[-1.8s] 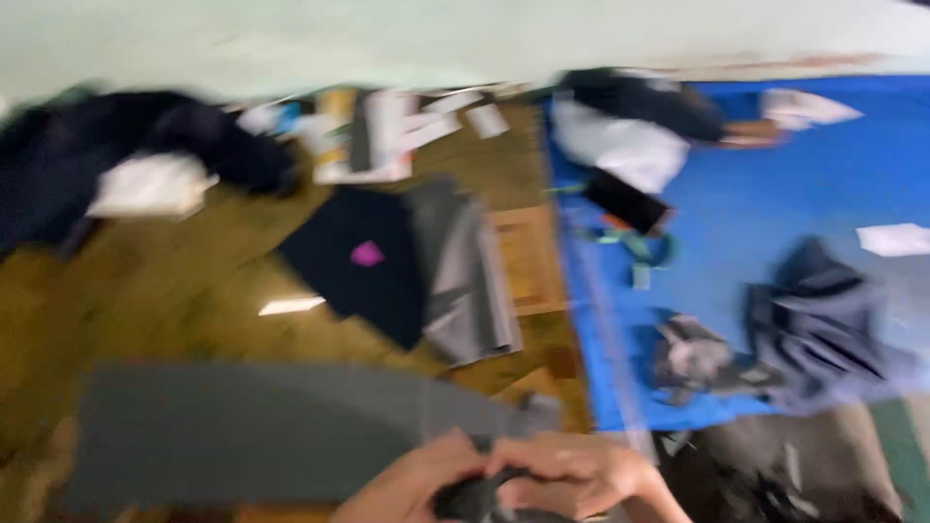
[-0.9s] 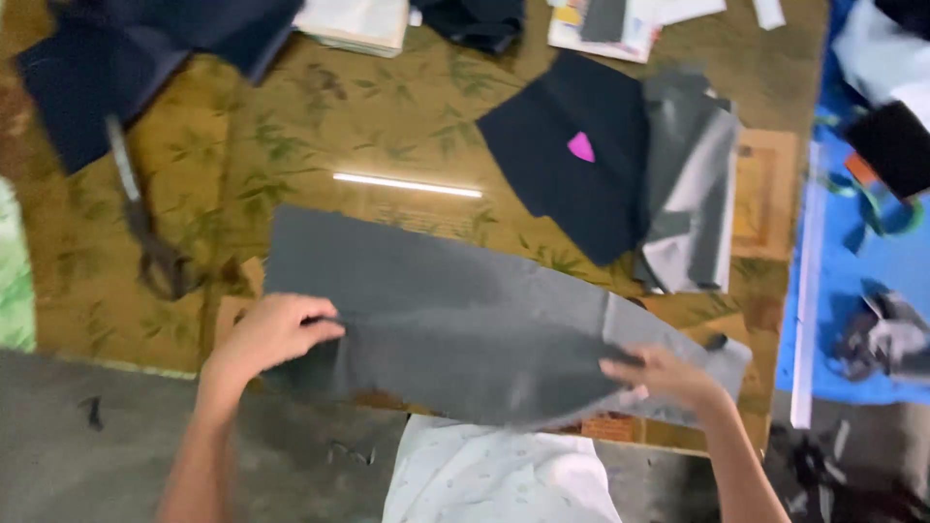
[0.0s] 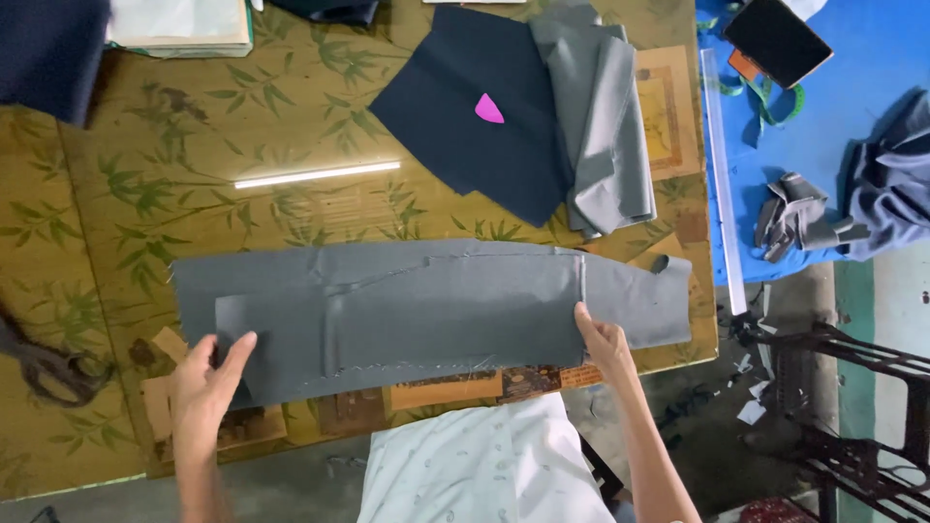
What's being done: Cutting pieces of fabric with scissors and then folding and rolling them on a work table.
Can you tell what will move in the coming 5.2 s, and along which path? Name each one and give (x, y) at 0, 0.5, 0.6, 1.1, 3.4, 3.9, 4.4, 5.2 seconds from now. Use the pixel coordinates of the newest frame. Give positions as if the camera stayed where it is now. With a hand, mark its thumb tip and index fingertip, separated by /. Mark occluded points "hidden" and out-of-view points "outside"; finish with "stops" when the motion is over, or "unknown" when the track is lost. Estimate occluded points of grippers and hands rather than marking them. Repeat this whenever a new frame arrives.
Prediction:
large gray fabric panel: (429, 308) (429, 308) (429, 308) (429, 308) (429, 308) (429, 308) (493, 293) (369, 312)
medium gray fabric panel: (414, 323) (440, 327) (441, 327) (406, 336) (414, 312) (414, 312) (414, 312) (306, 350)
long gray fabric strip: (796, 218) (796, 218) (796, 218) (796, 218) outside (384, 383) outside outside
left hand: (251, 334)/(222, 343) (233, 348)/(225, 385) (234, 345)/(229, 362) (218, 334)/(219, 370) (590, 334)/(582, 267) (157, 422)/(211, 406) outside (193, 353)/(162, 349)
right hand: (579, 307)/(600, 344) (576, 319)/(591, 334) (578, 319)/(584, 326) (577, 311)/(592, 309) (833, 275)/(863, 310) (610, 308)/(599, 287) (660, 298)/(678, 307) (433, 321)/(445, 301)

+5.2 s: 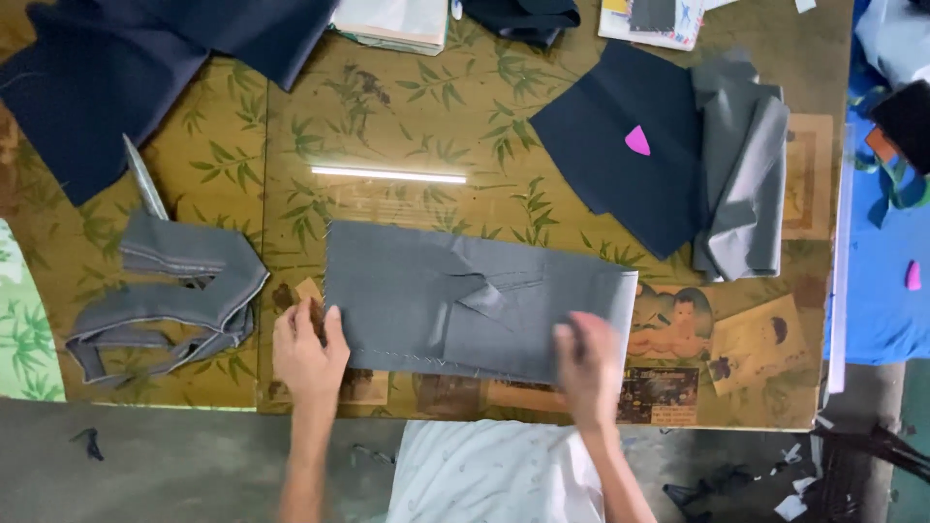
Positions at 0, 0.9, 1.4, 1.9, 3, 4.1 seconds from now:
large gray fabric panel: (477, 308) (502, 295) (515, 300) (526, 304) (520, 291) (541, 282)
small gray fabric piece: (652, 15) (652, 15) outside (640, 66) (543, 333) hidden
right hand: (563, 327)/(576, 311) (627, 280)/(630, 274) (651, 14)/(659, 12) (647, 72)/(638, 100) (541, 357)/(558, 375) (580, 336)/(597, 307)

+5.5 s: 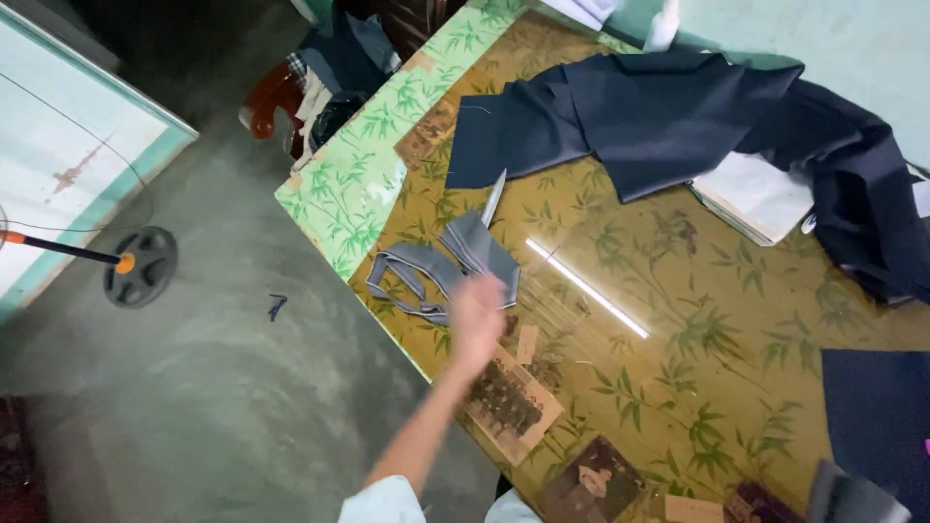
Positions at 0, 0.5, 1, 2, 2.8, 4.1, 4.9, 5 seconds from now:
long gray fabric strip: (443, 272) (453, 271) (505, 305) (573, 400) (604, 419) (670, 518) outside outside
left hand: (505, 281)/(509, 309) (456, 222)/(445, 231) (619, 320)/(640, 291) outside outside/(828, 517) outside outside outside

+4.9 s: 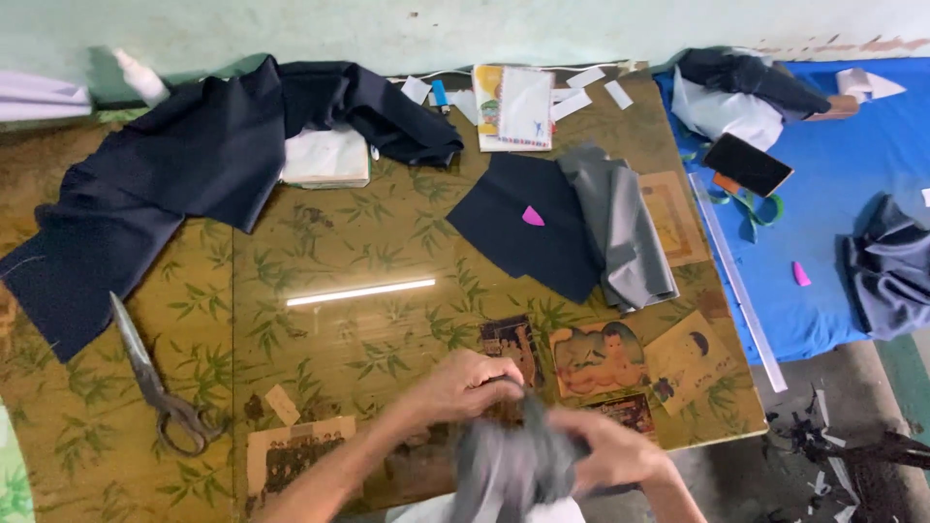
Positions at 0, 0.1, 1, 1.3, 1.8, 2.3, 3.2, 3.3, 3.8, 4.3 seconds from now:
large gray fabric panel: (535, 458) (575, 378) (528, 369) (594, 345) (522, 410) (533, 383) (535, 381) (542, 377) (549, 375) (534, 411)
long gray fabric strip: (491, 462) (508, 369) (516, 379) (584, 319) (523, 390) (533, 374) (537, 383) (543, 379) (551, 376) (535, 407)
left hand: (525, 403)/(526, 391) (527, 408)/(541, 391) (515, 394)/(507, 407) (527, 412)/(527, 438) (509, 327)/(504, 340) (526, 330)/(512, 328) (518, 351)/(528, 353) (528, 339)/(530, 338) (524, 372)/(540, 363) (527, 361)/(535, 367)
right hand: (552, 462)/(550, 435) (587, 407)/(569, 376) (547, 392)/(546, 370) (607, 339)/(581, 339) (561, 411)/(533, 408) (543, 393)/(518, 394) (544, 397)/(519, 404) (547, 396)/(526, 405) (557, 384)/(548, 413) (555, 412)/(530, 428)

